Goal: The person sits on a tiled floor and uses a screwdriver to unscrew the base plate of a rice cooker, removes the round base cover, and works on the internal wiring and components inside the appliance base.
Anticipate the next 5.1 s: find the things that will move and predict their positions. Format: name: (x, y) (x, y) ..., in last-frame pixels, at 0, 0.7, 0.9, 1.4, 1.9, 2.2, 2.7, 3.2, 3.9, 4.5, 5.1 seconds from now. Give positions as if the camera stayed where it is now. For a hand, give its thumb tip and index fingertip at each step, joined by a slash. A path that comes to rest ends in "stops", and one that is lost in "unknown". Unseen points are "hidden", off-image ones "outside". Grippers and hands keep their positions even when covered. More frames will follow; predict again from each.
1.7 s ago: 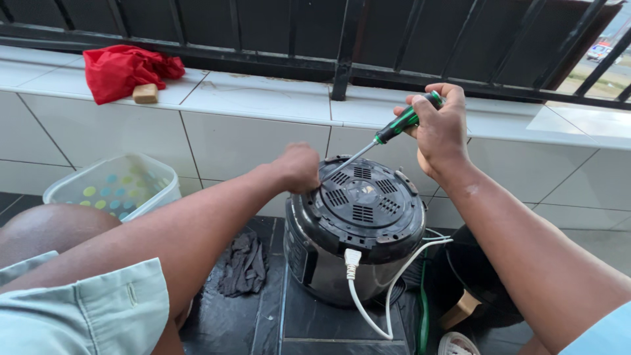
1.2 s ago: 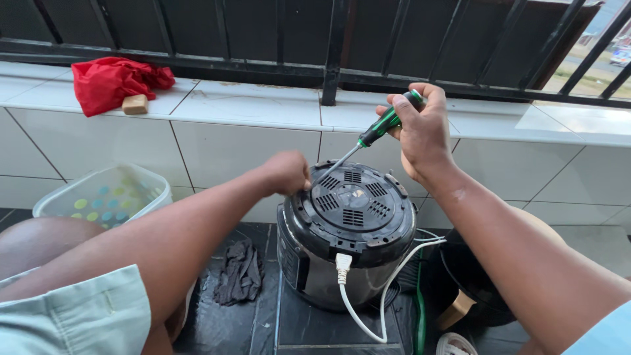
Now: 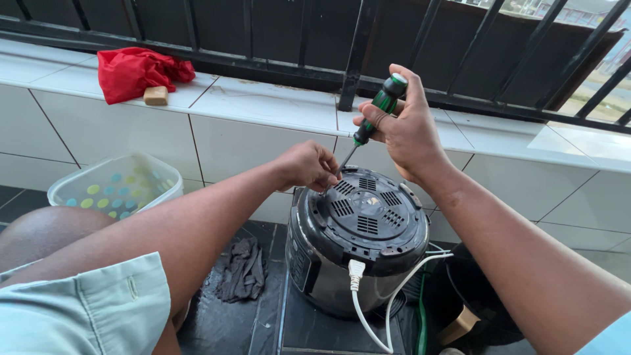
green and black screwdriver: (367, 128) (356, 128) (359, 126) (357, 127) (346, 119) (356, 117) (344, 115) (347, 113) (349, 114) (347, 114) (356, 116)
left hand: (335, 182)/(339, 177) (333, 179)/(335, 176) (333, 180)/(336, 176) (332, 180)/(334, 175) (326, 183)/(332, 172) (360, 135)/(356, 115) (358, 133)/(357, 113) (358, 129)/(361, 116) (364, 130)/(365, 103) (360, 130)/(348, 112) (366, 124)/(373, 111)
right hand: (368, 106)/(391, 67) (355, 110)/(373, 62) (359, 108)/(378, 59) (354, 109)/(372, 58) (337, 80)/(361, 76) (356, 86)/(366, 78) (346, 87)/(352, 60) (353, 80)/(355, 53) (342, 80)/(355, 54) (352, 79)/(357, 63) (367, 71)/(370, 49)

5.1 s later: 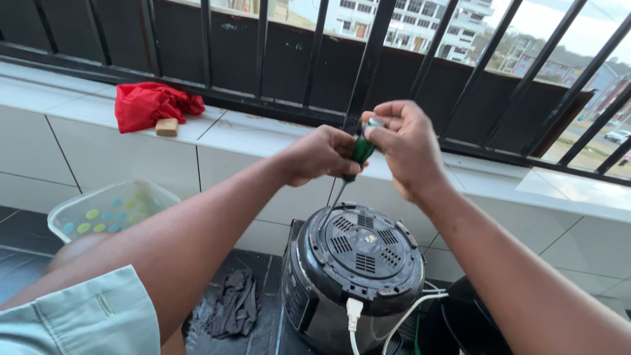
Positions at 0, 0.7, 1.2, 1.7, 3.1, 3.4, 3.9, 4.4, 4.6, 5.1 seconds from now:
green and black screwdriver: (355, 162) (352, 165) (360, 172) (360, 170) (389, 176) (394, 180) (417, 183) (415, 184) (413, 186) (411, 191)
left hand: (364, 170)/(371, 157) (365, 194)/(376, 168) (361, 196)/(357, 170) (362, 201)/(351, 178) (325, 237)/(316, 231) (324, 238)/(315, 232) (324, 233)/(318, 231) (318, 228)/(317, 222) (325, 234)/(319, 226) (318, 228)/(311, 228)
right hand: (366, 124)/(370, 105) (347, 143)/(365, 118) (353, 153)/(367, 123) (367, 155)/(380, 126) (395, 162)/(417, 132) (403, 165)/(424, 137) (430, 170)/(454, 149) (428, 170)/(450, 148) (429, 172)/(453, 152) (429, 154)/(440, 137)

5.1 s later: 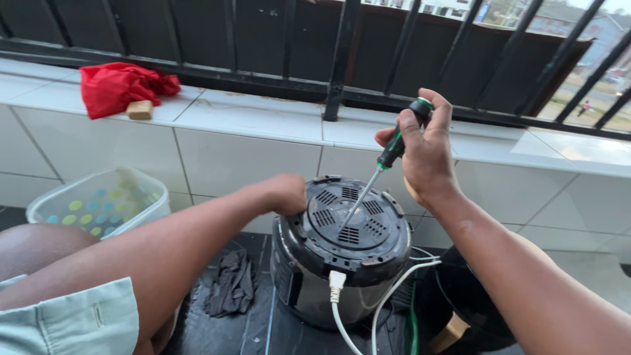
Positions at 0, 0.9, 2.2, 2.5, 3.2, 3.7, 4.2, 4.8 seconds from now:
green and black screwdriver: (388, 156) (371, 163) (382, 206) (378, 213) (389, 210) (386, 215) (384, 215) (383, 201)
left hand: (301, 203)/(295, 203) (300, 213)/(302, 195) (309, 209)/(315, 183) (306, 204)/(314, 186) (306, 213)/(296, 206) (307, 211)/(290, 209) (302, 209)/(296, 205) (353, 187)/(334, 202)
right hand: (404, 114)/(417, 95) (398, 120)/(361, 150) (421, 162)/(396, 182) (415, 173)/(391, 192) (432, 172)/(406, 190) (425, 186)/(403, 196) (419, 189)/(400, 198) (419, 184)/(397, 189)

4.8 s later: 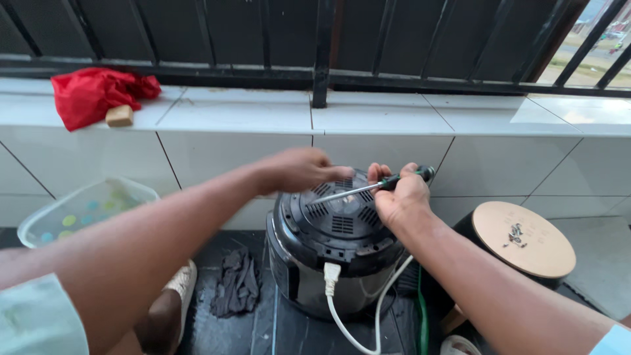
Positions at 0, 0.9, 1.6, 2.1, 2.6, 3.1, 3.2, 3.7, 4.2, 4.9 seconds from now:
green and black screwdriver: (380, 184) (382, 167) (374, 145) (380, 142) (362, 138) (348, 145) (353, 139) (369, 178) (350, 186) (364, 186)
left hand: (345, 173)/(327, 190) (356, 179)/(339, 199) (280, 117)/(278, 113) (284, 120)/(289, 119) (288, 112)/(302, 126) (282, 139)/(300, 147) (286, 137)/(305, 150) (291, 201)/(297, 191) stops
right hand: (415, 163)/(393, 170) (411, 154)/(407, 151) (385, 134)/(390, 137) (392, 135)/(426, 145) (385, 133)/(416, 136) (370, 143)/(402, 135) (370, 125)/(387, 124) (378, 186)/(380, 173) (360, 199)/(360, 180) (374, 191)/(372, 182)

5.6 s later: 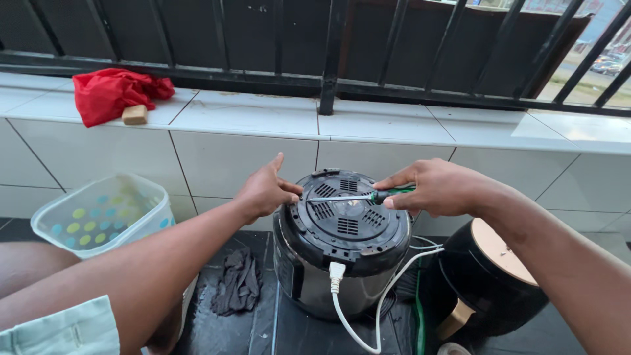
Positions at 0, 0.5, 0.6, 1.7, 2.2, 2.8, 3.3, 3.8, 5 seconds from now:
green and black screwdriver: (373, 197) (365, 200) (368, 201) (374, 208) (371, 208) (387, 203) (394, 187) (396, 169) (408, 162)
left hand: (292, 201)/(276, 153) (294, 201)/(268, 159) (294, 201)/(268, 160) (293, 198)/(263, 159) (294, 199)/(261, 169) (300, 195)/(301, 163) (303, 174)/(302, 176) (315, 213)/(308, 177) (316, 229)/(305, 180)
right hand: (379, 205)/(377, 188) (375, 207)/(373, 194) (374, 209)/(371, 195) (379, 217)/(371, 200) (373, 219)/(368, 201) (391, 212)/(385, 195) (405, 183)/(392, 198) (421, 164)/(418, 159) (416, 140)/(415, 149)

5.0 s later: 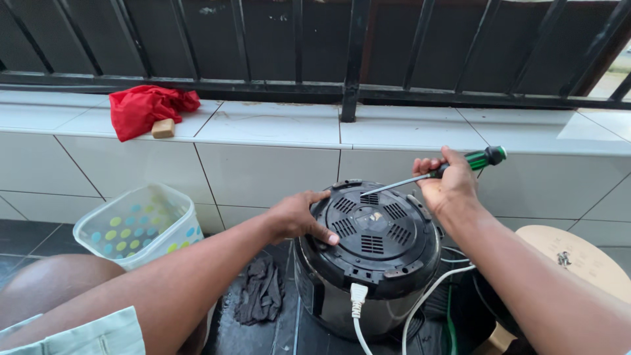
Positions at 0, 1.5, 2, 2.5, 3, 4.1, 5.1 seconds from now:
green and black screwdriver: (437, 173) (437, 164) (473, 172) (466, 164) (453, 158) (508, 186) (455, 223)
left hand: (335, 247)/(325, 193) (341, 215)/(334, 209) (343, 217)/(332, 205) (344, 223)/(332, 202) (344, 224)/(333, 202) (344, 218)/(328, 197) (327, 190)/(323, 205)
right hand: (445, 148)/(444, 158) (425, 158)/(445, 153) (469, 150)/(490, 164) (446, 152)/(464, 155) (437, 145)/(447, 156) (516, 154)/(506, 178) (446, 205)/(441, 213)

